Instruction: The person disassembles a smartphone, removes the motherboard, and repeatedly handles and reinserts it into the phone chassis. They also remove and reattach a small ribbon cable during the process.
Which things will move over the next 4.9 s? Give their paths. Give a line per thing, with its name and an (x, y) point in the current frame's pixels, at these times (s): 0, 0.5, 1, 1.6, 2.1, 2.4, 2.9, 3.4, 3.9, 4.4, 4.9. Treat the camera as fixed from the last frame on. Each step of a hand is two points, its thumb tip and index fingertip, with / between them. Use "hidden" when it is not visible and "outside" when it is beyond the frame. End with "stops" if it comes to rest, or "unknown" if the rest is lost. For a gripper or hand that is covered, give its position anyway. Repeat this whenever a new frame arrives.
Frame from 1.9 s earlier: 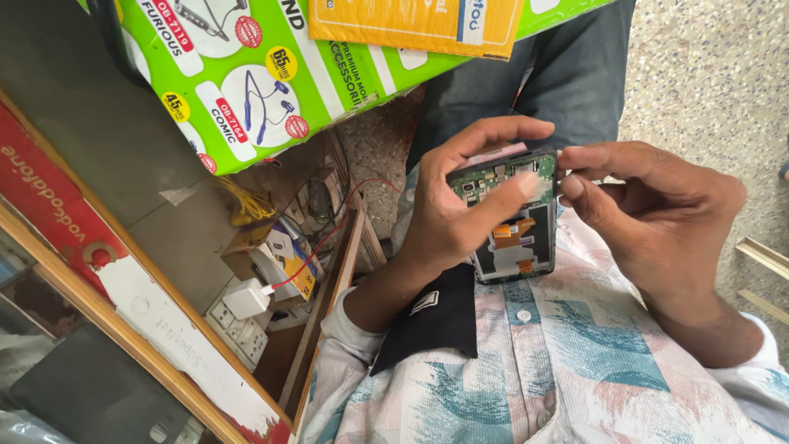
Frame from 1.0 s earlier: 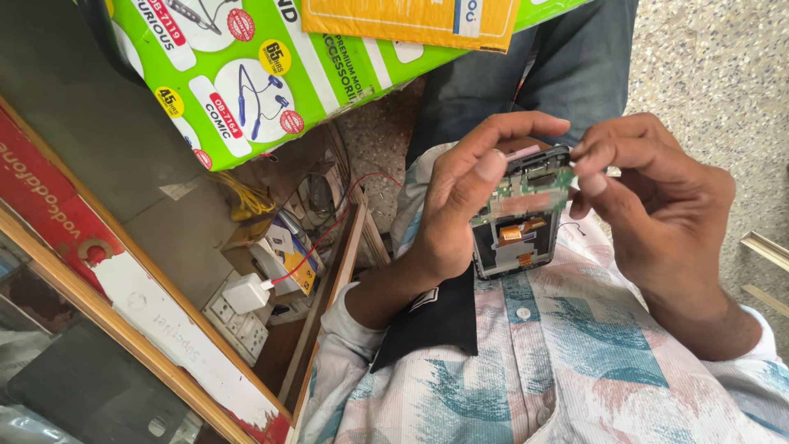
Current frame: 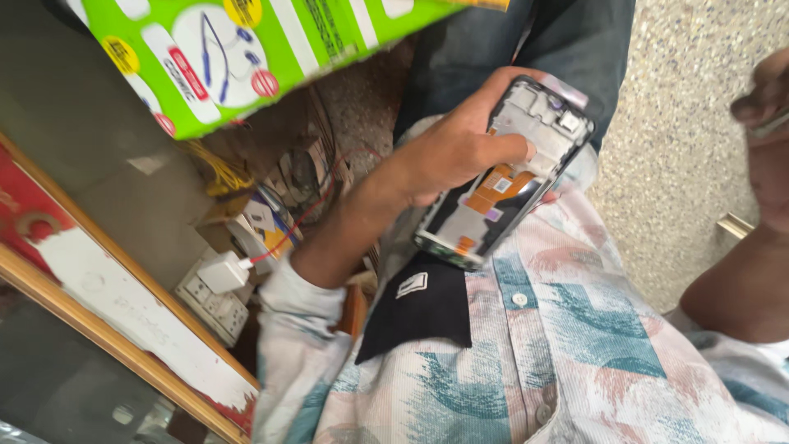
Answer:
opened smartphone chassis: (505, 175) (513, 219) (513, 225) (512, 227) (513, 232) (513, 231) (513, 231) stops
green phone motherboard: (772, 125) (627, 172) (593, 216) (580, 223) (579, 222) (582, 222) (583, 232) (583, 231) (581, 225) (590, 211) (583, 214)
left hand: (527, 152)/(548, 86) (535, 214)/(588, 151) (527, 234)/(588, 148) (528, 236)/(578, 149) (536, 243)/(584, 156) (538, 241)/(588, 163) (544, 242)/(591, 162) (549, 245)/(589, 169) (583, 245)/(585, 215) (575, 228)/(585, 168) (587, 224)/(604, 171)
right hand: outside/(777, 74) (632, 170)/(626, 131) (613, 214)/(591, 192) (608, 225)/(580, 200) (604, 235)/(578, 200) (610, 229)/(583, 205) (613, 223)/(587, 212) (611, 241)/(587, 209) (606, 246)/(583, 207) (589, 237)/(600, 162) (614, 195)/(616, 161)

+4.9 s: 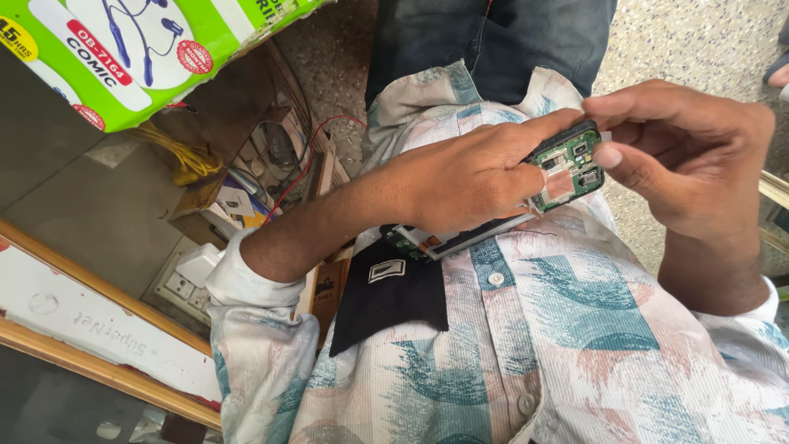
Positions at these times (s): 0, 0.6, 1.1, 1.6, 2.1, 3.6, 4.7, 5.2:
opened smartphone chassis: (498, 195) (506, 197) (507, 185) (528, 149) (523, 166) (535, 121) (535, 90) (555, 97)
green phone motherboard: (565, 169) (564, 171) (553, 158) (547, 92) (535, 116) (544, 90) (543, 21) (569, 47)
left hand: (569, 180)/(587, 119) (547, 183)/(558, 86) (546, 168)/(562, 72) (518, 116)/(540, 45) (505, 143)/(544, 81) (514, 122)/(530, 24) (522, 60)/(559, 17) (546, 79)/outside
right hand: (598, 145)/(599, 107) (574, 154)/(571, 126) (578, 128)/(566, 100) (621, 109)/(602, 14) (588, 149)/(595, 27) (554, 120)/(652, 28) (523, 110)/(543, 77) (552, 101)/(664, 35)

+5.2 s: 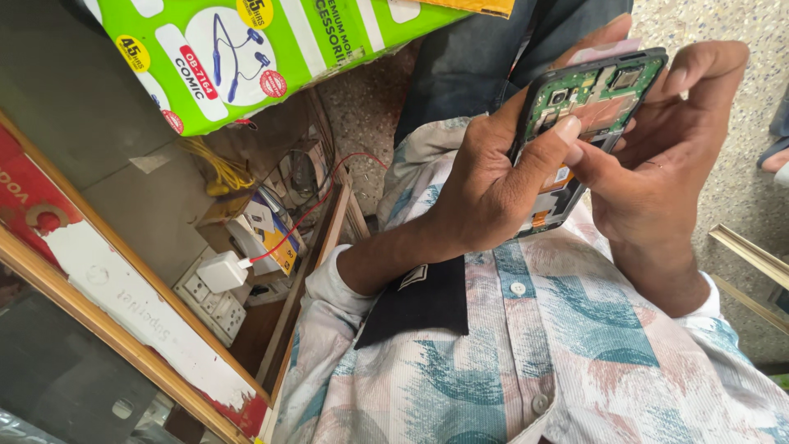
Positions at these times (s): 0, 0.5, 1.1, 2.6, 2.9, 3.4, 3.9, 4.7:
opened smartphone chassis: (574, 143) (572, 145) (575, 143) (557, 147) (544, 152) (516, 123) (524, 150) (544, 148)
green phone motherboard: (589, 102) (585, 93) (588, 95) (564, 114) (557, 97) (513, 72) (528, 106) (549, 125)
left hand: (568, 126)/(599, 60) (570, 115)/(590, 77) (567, 130)/(603, 98) (559, 136)/(577, 84) (549, 121)/(576, 92) (517, 96)/(530, 60) (526, 129)/(552, 104) (545, 151)/(559, 72)
right hand: (571, 147)/(668, 102) (560, 142)/(652, 112) (570, 138)/(612, 61) (600, 95)/(598, 80) (609, 105)/(596, 74) (593, 136)/(604, 98) (578, 154)/(612, 121) (589, 157)/(608, 149)

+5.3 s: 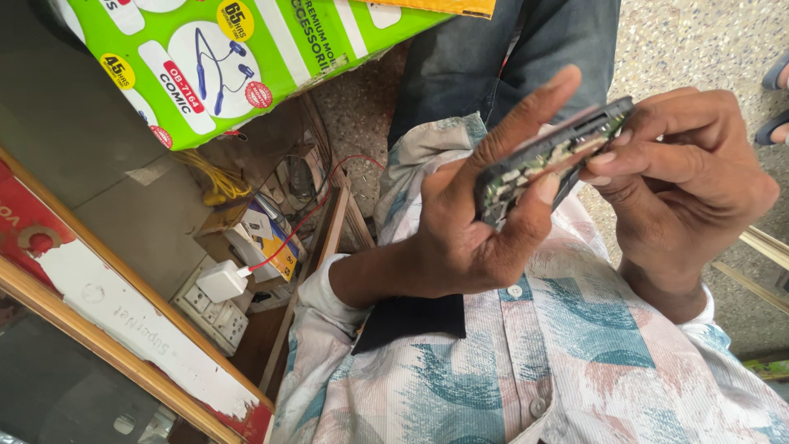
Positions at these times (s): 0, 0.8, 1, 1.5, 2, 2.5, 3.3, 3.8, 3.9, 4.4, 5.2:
opened smartphone chassis: (549, 163) (580, 206) (580, 212) (562, 181) outside outside outside outside outside outside outside
green phone motherboard: (551, 157) hidden hidden hidden outside outside outside outside outside outside outside
left hand: (541, 183)/(541, 100) (563, 223)/(571, 143) (566, 224)/(577, 149) (549, 190)/(559, 114) outside outside outside outside outside outside outside
right hand: (581, 167)/(603, 157) (604, 200)/(647, 162) (607, 205)/(638, 151) (593, 166)/(617, 120) outside outside outside outside outside outside (542, 35)/(531, 16)

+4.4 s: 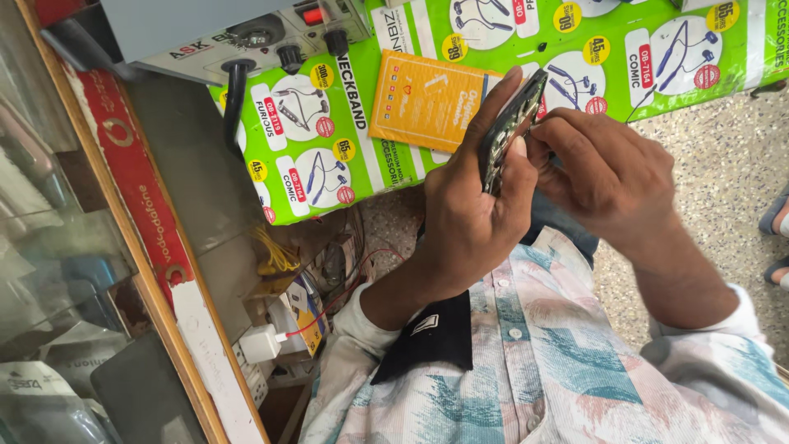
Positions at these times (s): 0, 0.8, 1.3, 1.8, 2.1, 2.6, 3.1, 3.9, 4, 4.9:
opened smartphone chassis: (514, 138) (486, 158) (508, 165) (521, 172) (523, 166) (532, 182) (543, 190) (521, 177) (517, 174) (512, 161)
green phone motherboard: (514, 128) (473, 111) (499, 122) (521, 127) (521, 122) (530, 167) (541, 190) (509, 130) (502, 122) (499, 118)
left hand: (517, 146)/(504, 87) (476, 132)/(474, 92) (505, 142)/(510, 124) (521, 147)/(524, 115) (526, 141)/(528, 106) (527, 182)/(532, 126) (542, 196)/(552, 136) (511, 153)/(520, 121) (508, 149)/(516, 113) (506, 143)/(502, 102)
right hand: (523, 146)/(543, 123) (551, 182)/(544, 169) (554, 156)/(567, 150) (572, 152)/(575, 144) (571, 144)/(578, 144) (586, 188)/(594, 159) (592, 195)/(600, 172) (588, 180)/(586, 152) (585, 179)/(585, 153) (580, 188)/(607, 164)

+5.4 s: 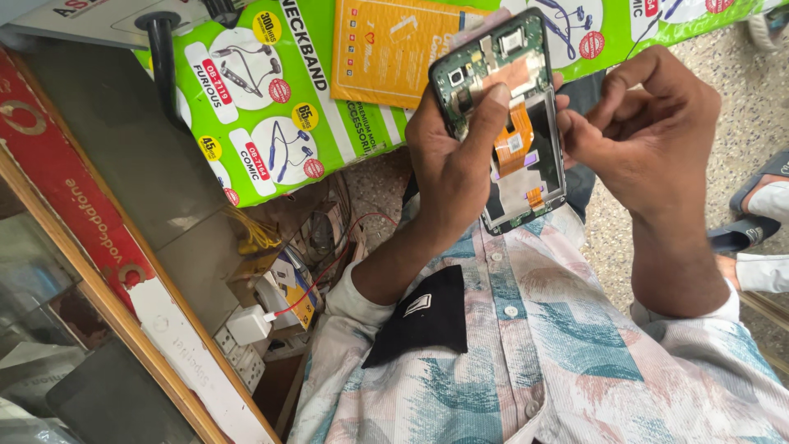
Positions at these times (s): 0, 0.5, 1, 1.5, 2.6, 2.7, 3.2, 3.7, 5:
opened smartphone chassis: (507, 125) (506, 112) (521, 123) (524, 124) (526, 124) (523, 124) (523, 123) (524, 129) (530, 150)
green phone motherboard: (492, 73) (483, 60) (505, 73) (512, 80) (510, 77) (507, 74) (509, 91) (514, 101) (527, 98)
left hand: (499, 95)/(503, 58) (493, 84)/(504, 51) (509, 98)/(513, 55) (518, 105)/(526, 72) (516, 105)/(522, 72) (513, 100)/(519, 82) (515, 119)/(523, 78) (520, 125)/(528, 79) (528, 126)/(535, 81)
right hand: (569, 112)/(604, 104) (535, 149)/(552, 103) (534, 153)/(537, 139) (542, 145)/(543, 142) (558, 143)/(589, 121) (552, 147)/(585, 121) (541, 168)/(568, 123) (539, 175)/(554, 135) (552, 137)/(566, 121)

